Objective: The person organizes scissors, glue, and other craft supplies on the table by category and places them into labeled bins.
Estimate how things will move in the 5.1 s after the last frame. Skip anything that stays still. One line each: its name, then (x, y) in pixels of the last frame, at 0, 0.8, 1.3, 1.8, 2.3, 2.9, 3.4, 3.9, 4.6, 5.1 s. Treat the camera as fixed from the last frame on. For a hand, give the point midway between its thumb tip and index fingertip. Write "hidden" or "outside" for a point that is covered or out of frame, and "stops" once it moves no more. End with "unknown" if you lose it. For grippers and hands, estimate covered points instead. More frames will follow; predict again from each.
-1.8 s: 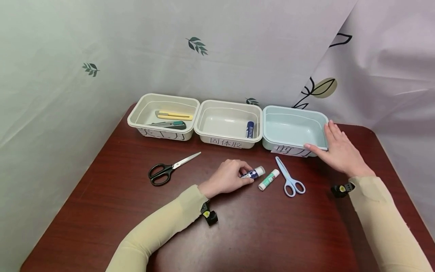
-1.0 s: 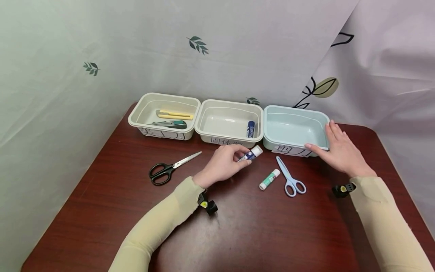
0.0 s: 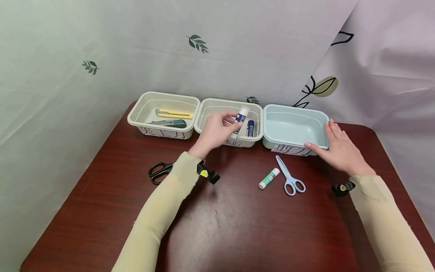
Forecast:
blue glue stick with white cap: (240, 119) (242, 113) (240, 115) (242, 129) stops
left hand: (238, 118) (240, 112) (239, 113) (237, 110) (238, 108) (246, 107) (250, 112) (254, 123) (256, 150) (261, 168)

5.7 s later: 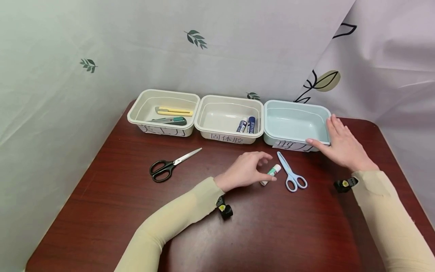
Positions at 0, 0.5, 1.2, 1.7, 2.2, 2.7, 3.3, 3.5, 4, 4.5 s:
green and white glue stick: (271, 175) (271, 175) (272, 175) (273, 175) (273, 175) (274, 171) (271, 164) (268, 160) (258, 148) (249, 136)
left hand: (272, 170) (277, 166) (275, 174) (275, 176) (276, 176) (277, 172) (273, 163) (270, 159) (259, 145) (250, 131)

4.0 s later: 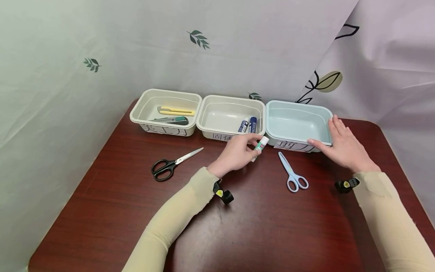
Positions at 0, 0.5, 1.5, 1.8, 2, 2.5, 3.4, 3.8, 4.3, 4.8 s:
green and white glue stick: (260, 148) (251, 136) (234, 109) (232, 111) (230, 113) (229, 125) stops
left hand: (260, 145) (251, 131) (232, 104) (230, 106) (228, 107) (225, 105) (226, 100) (228, 99) (229, 99) (223, 106)

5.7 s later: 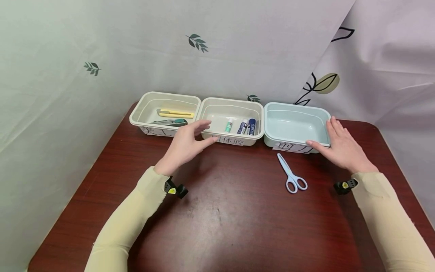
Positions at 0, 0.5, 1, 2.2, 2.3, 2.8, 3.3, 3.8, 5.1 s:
black-handled scissors: (161, 165) (161, 165) (161, 165) (173, 166) (173, 165) (174, 163) (177, 164) (188, 163) (234, 148)
left hand: (211, 129) (191, 135) (174, 144) (161, 175) (161, 175) (161, 173) (163, 172) (173, 170) (221, 153)

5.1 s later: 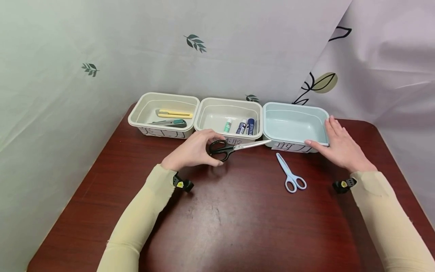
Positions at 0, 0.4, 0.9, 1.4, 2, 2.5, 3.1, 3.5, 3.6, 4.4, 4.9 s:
black-handled scissors: (233, 148) (248, 139) (267, 121) (283, 115) (294, 115) (291, 131) stops
left hand: (220, 153) (233, 144) (249, 124) (264, 118) (277, 116) (282, 112) (283, 112) (282, 115) (282, 117) (295, 147) (298, 174)

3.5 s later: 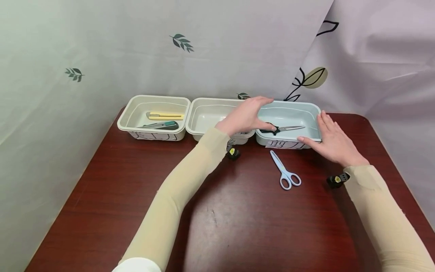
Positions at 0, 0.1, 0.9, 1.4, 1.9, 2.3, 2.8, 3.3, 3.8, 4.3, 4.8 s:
left hand: (273, 113) (273, 115) (287, 145) (291, 171) (298, 186) (296, 186) (285, 181) (276, 168) (274, 166) (277, 164) (272, 175)

